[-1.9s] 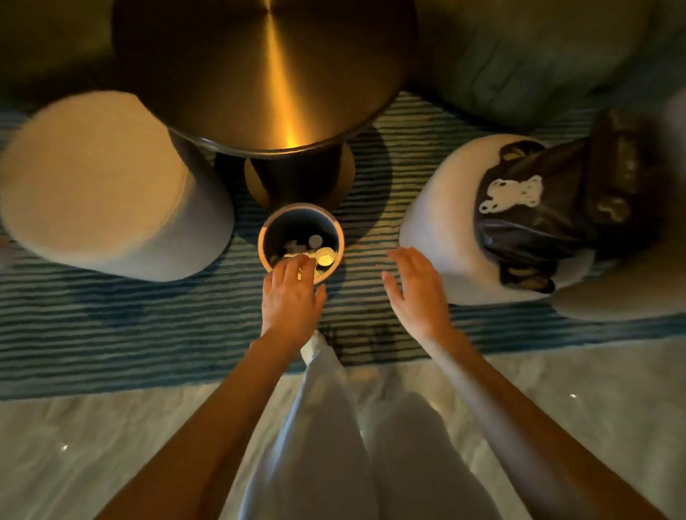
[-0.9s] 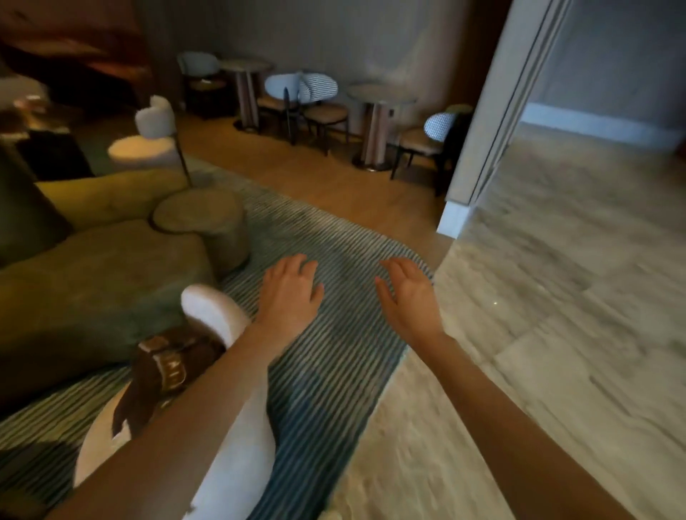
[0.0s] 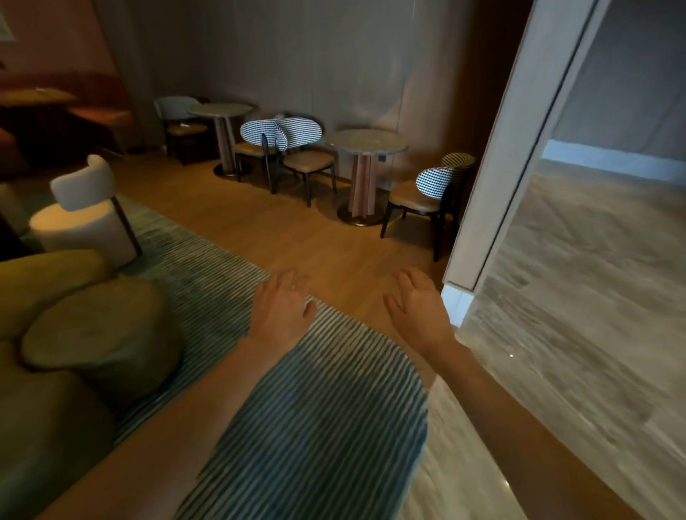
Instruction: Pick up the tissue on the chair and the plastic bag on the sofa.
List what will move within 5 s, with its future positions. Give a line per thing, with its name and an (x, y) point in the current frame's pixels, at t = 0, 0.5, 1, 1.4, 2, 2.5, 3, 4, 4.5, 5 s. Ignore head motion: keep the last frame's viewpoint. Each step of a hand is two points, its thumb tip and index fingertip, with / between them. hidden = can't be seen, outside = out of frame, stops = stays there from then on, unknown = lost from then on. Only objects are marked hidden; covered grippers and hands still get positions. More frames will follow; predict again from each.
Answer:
left hand: (312, 299)/(304, 277) (302, 189)/(294, 181) (313, 149)/(306, 144) (282, 135)/(274, 132) (239, 122)/(232, 120) (202, 109)/(196, 106) (178, 97)/(173, 95) (164, 91)/(160, 89) (160, 94)/(156, 93) (159, 97)/(157, 97)
right hand: (390, 295)/(397, 277) (341, 184)/(344, 176) (342, 144)/(343, 140) (300, 130)/(298, 127) (252, 116)/(252, 114) (215, 106)/(214, 104) (193, 97)/(193, 95) (174, 90)/(175, 90) (171, 92)/(173, 91) (172, 97)/(174, 97)

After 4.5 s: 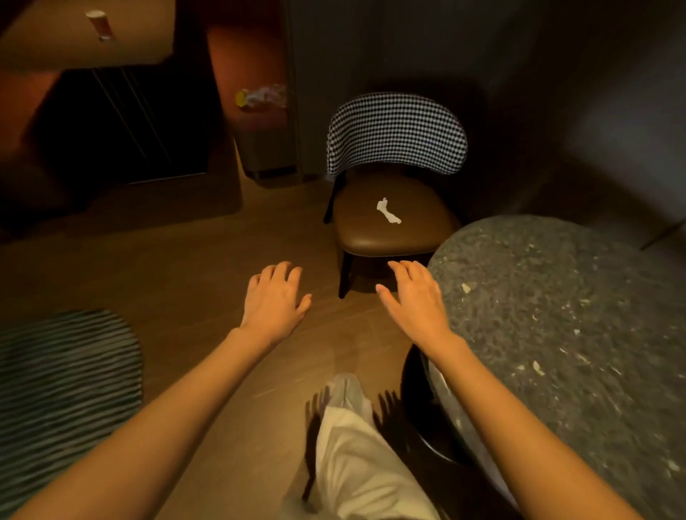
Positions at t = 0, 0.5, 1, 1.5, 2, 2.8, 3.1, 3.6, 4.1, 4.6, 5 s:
twisted white tissue: (387, 211) (387, 211) (387, 211) (382, 209) (347, 186) (244, 82) (243, 57) (255, 70) (260, 91) (253, 72) (249, 61)
clear plastic bag with yellow ends: (263, 98) (263, 98) (263, 98) (263, 98) (263, 98) (263, 98) (263, 98) (263, 98) (268, 96) (262, 74) (255, 55)
left hand: (310, 292)/(299, 266) (329, 191)/(322, 179) (343, 181)/(336, 182) (342, 198)/(334, 199) (314, 179)/(308, 179) (211, 102)/(205, 101) (214, 71)/(209, 67) (239, 81)/(237, 74) (254, 106)/(253, 97) (244, 84)/(246, 78) (231, 63)/(238, 55)
right hand: (381, 285)/(393, 261) (382, 193)/(391, 180) (374, 201)/(386, 192) (377, 214)/(387, 209) (352, 188)/(353, 187) (246, 88)/(248, 83) (244, 62)/(246, 59) (254, 71)/(257, 72) (258, 93)/(259, 92) (250, 74)/(251, 72) (243, 63)/(249, 62)

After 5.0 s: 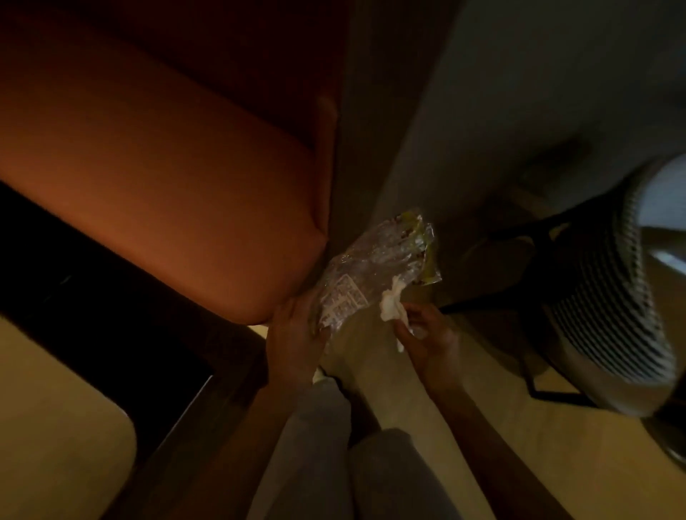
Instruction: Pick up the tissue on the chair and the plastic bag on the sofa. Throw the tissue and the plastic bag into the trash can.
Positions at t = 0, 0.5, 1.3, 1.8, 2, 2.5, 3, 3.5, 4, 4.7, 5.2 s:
twisted white tissue: (394, 305) outside outside outside hidden hidden hidden hidden hidden hidden hidden
clear plastic bag with yellow ends: (373, 268) outside outside outside outside hidden hidden hidden hidden hidden hidden
left hand: (329, 325)/(318, 287) outside/(614, 488) outside outside outside outside unknown
right hand: (393, 324)/(398, 308) outside outside outside unknown

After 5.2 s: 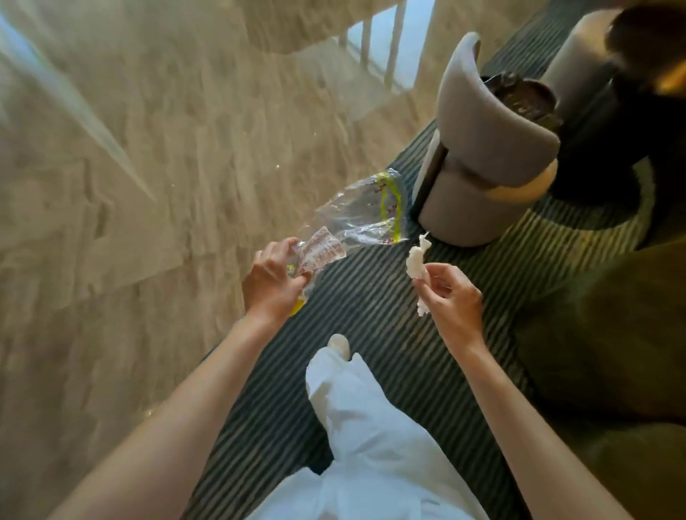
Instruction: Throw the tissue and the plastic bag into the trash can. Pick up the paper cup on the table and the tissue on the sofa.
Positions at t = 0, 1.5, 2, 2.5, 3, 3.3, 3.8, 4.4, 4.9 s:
twisted white tissue: (418, 264) (537, 6) (551, 64) (544, 92) (533, 72) (522, 74) (522, 74) hidden hidden
clear plastic bag with yellow ends: (348, 223) outside (568, 55) (544, 88) (525, 85) (525, 85) (525, 85) hidden hidden
left hand: (308, 272)/(297, 242) outside (551, 44)/(561, 47) (543, 75)/(553, 76) (553, 42)/(558, 47) outside outside outside outside/(419, 8)
right hand: (415, 278)/(419, 273) outside (553, 41)/(559, 40) (549, 68)/(552, 71) (551, 53)/(555, 62) outside/(563, 7) outside outside outside

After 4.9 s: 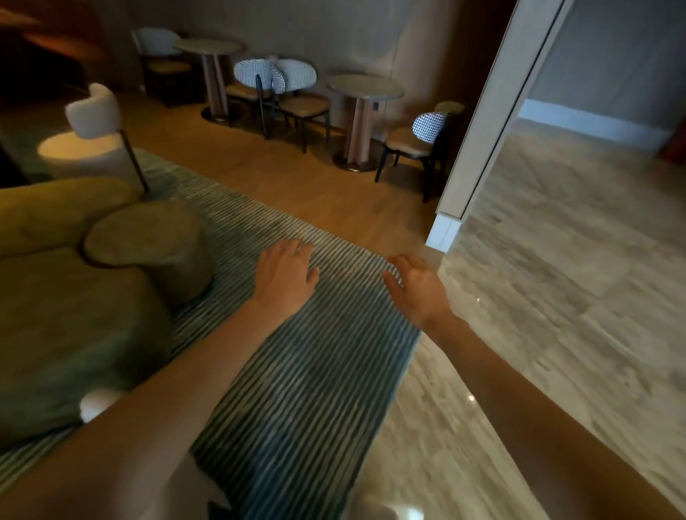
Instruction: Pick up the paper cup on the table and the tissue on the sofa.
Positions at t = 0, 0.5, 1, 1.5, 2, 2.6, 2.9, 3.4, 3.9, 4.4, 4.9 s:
left hand: (316, 265)/(309, 244) (309, 181)/(300, 173) (275, 112)/(267, 108) (255, 82)/(248, 80) (213, 65)/(205, 62) (163, 35)/(156, 32) (137, 20)/(130, 16) (99, 17)/(92, 15) (88, 17)/(82, 16) (68, 11)/(62, 11) (48, 9)/(42, 8)
right hand: (385, 271)/(390, 259) (359, 164)/(361, 160) (313, 105)/(314, 104) (286, 83)/(287, 84) (235, 71)/(235, 72) (182, 40)/(183, 42) (155, 19)/(155, 19) (117, 13)/(117, 13) (105, 14)/(104, 15) (86, 12)/(86, 12) (64, 7)/(64, 7)

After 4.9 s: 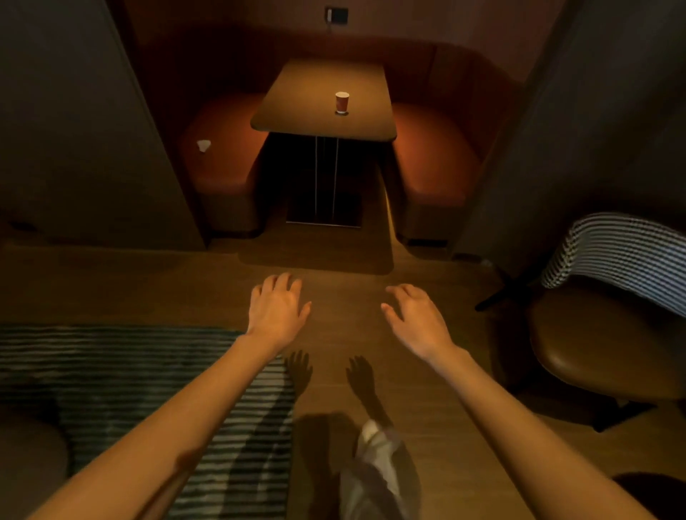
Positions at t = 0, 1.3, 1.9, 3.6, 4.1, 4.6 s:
red paper cup: (342, 103) (342, 103) (342, 103) (231, 117) (229, 107) (227, 96)
folded white tissue: (204, 145) (204, 145) (204, 145) (204, 145) (203, 131) (202, 115)
left hand: (310, 300)/(298, 279) (322, 102)/(316, 97) (320, 99)/(314, 97) (215, 146)/(205, 140) unknown
right hand: (384, 302)/(388, 285) (354, 103)/(356, 101) (343, 101)/(355, 96) (227, 121)/(231, 116) unknown

